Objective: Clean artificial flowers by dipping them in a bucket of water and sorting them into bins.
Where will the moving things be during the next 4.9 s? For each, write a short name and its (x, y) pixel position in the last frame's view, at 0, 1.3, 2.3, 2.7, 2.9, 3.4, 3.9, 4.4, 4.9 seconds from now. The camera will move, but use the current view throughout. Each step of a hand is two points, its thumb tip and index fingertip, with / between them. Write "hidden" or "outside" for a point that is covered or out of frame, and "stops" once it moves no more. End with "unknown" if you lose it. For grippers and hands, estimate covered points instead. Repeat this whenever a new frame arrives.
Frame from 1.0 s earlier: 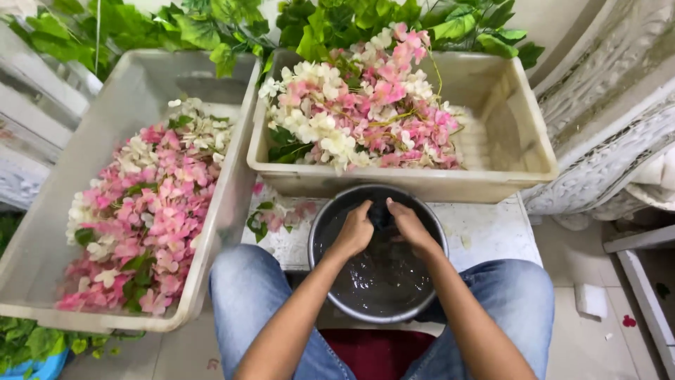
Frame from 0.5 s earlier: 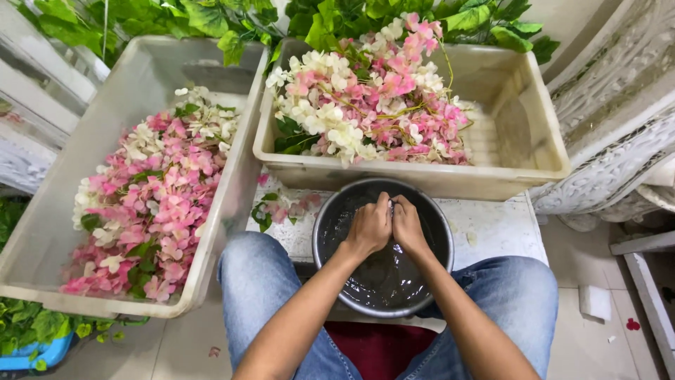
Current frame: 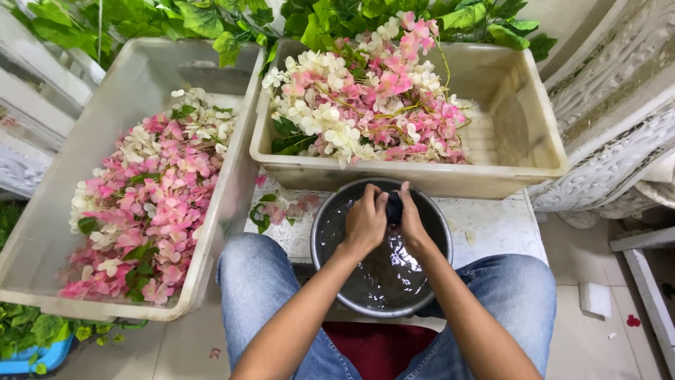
dark cloth: (393, 207) (395, 208) (392, 207) (392, 208) (391, 214) (386, 183) (397, 181) (397, 180) (396, 170)
left hand: (384, 195)/(382, 197) (392, 196)/(388, 206) (388, 188)/(387, 213) (388, 190)/(384, 217) (391, 194)/(385, 219) (369, 179)/(383, 154) (366, 172)/(381, 162) (360, 166)/(376, 175) (384, 199)/(373, 150)
right hand: (406, 184)/(386, 201) (401, 187)/(391, 202) (405, 184)/(395, 200) (404, 184)/(393, 203) (400, 187)/(395, 211) (405, 181)/(409, 191) (407, 194)/(416, 171) (468, 163)/(454, 174) (401, 188)/(409, 158)

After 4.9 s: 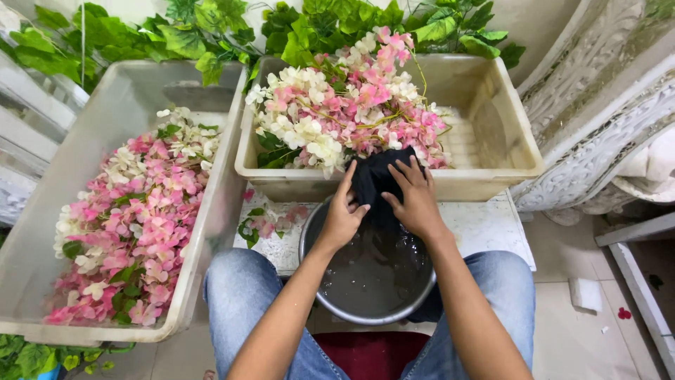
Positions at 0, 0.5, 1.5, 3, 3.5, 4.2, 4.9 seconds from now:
dark cloth: (380, 179) (379, 177) (376, 156) stops
white artificial flower stem: (191, 137) (191, 137) (191, 137) (191, 137) (177, 152) (164, 117) (172, 176)
left hand: (367, 208)/(353, 162) (360, 189)/(358, 169) (366, 227)/(370, 222) (142, 178)/(143, 173) (108, 170)/(102, 175) (83, 178)/(74, 169) (150, 216)/(149, 217)
right hand: (383, 197)/(389, 167) (384, 192)/(386, 186) (371, 224)/(364, 215) (163, 164)/(177, 129) (119, 188)/(99, 172) (131, 165)/(133, 153) (110, 176)/(108, 177)

